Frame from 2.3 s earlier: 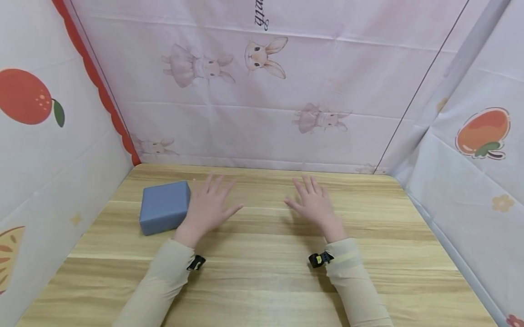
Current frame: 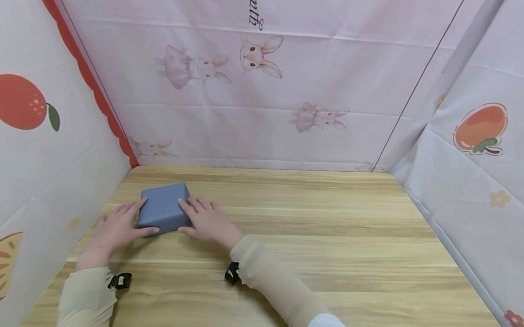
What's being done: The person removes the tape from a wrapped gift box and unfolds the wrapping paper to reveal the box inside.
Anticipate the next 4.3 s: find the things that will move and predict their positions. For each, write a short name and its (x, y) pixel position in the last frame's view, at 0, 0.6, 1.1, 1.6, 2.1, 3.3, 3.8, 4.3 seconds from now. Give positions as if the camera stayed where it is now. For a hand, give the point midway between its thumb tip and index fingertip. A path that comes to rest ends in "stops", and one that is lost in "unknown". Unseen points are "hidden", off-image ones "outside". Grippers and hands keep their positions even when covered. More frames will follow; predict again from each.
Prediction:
gift box wrapped in blue paper: (164, 209) (167, 209) (178, 209) (194, 208) (215, 206) (259, 208) (269, 209) (271, 211)
left hand: (150, 212) (153, 212) (164, 213) (180, 211) (201, 209) (245, 209) (255, 210) (257, 211)

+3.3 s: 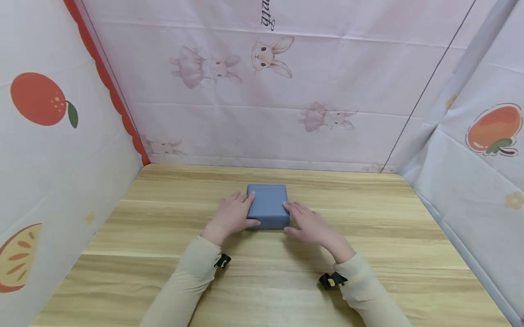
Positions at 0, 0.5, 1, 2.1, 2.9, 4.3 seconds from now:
gift box wrapped in blue paper: (268, 205) (277, 206) (280, 209) (281, 207) (280, 195) (281, 192)
left hand: (254, 206) (264, 208) (266, 208) (262, 213) (263, 201) (258, 190)
right hand: (280, 215) (291, 213) (295, 212) (292, 214) (293, 200) (297, 194)

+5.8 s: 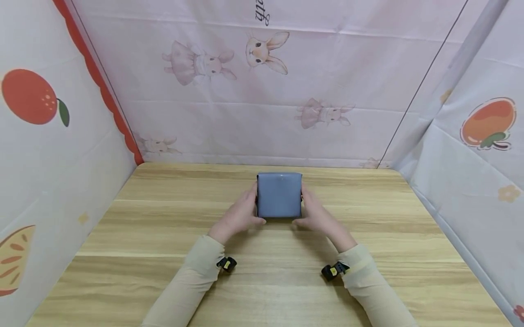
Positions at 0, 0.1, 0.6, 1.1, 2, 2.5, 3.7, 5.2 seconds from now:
right hand: (292, 200) (294, 201) (296, 201) (295, 202) (294, 206) (294, 206) (293, 201) (271, 186)

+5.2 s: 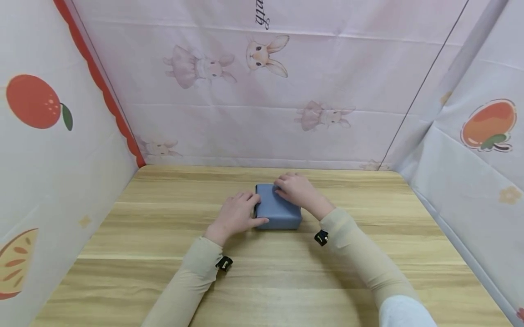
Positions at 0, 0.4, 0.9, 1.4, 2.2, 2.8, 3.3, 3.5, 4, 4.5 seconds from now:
right hand: (272, 188) (272, 189) (272, 187) (272, 185) (273, 178) (274, 177) (274, 176) (278, 175) (286, 182) (292, 195)

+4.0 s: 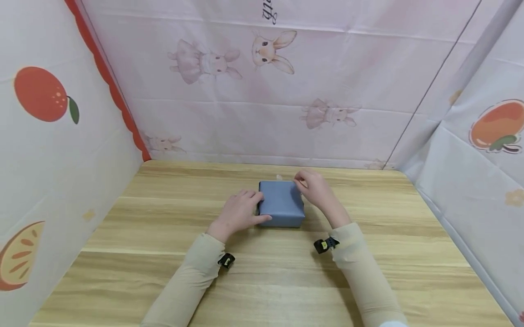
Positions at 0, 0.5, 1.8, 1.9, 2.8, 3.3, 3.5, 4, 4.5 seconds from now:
right hand: (291, 181) (296, 194) (298, 197) (298, 198) (296, 197) (300, 195) stops

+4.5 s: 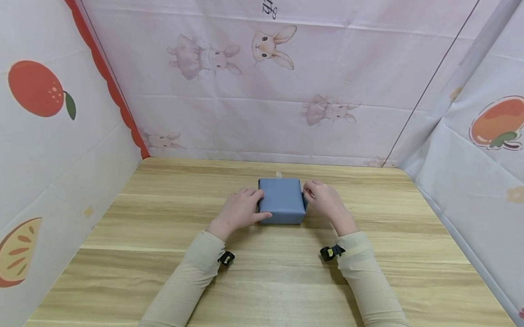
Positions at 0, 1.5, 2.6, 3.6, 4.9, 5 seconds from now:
left hand: (263, 206) (264, 204) (259, 196) (257, 190) (245, 193) (245, 193)

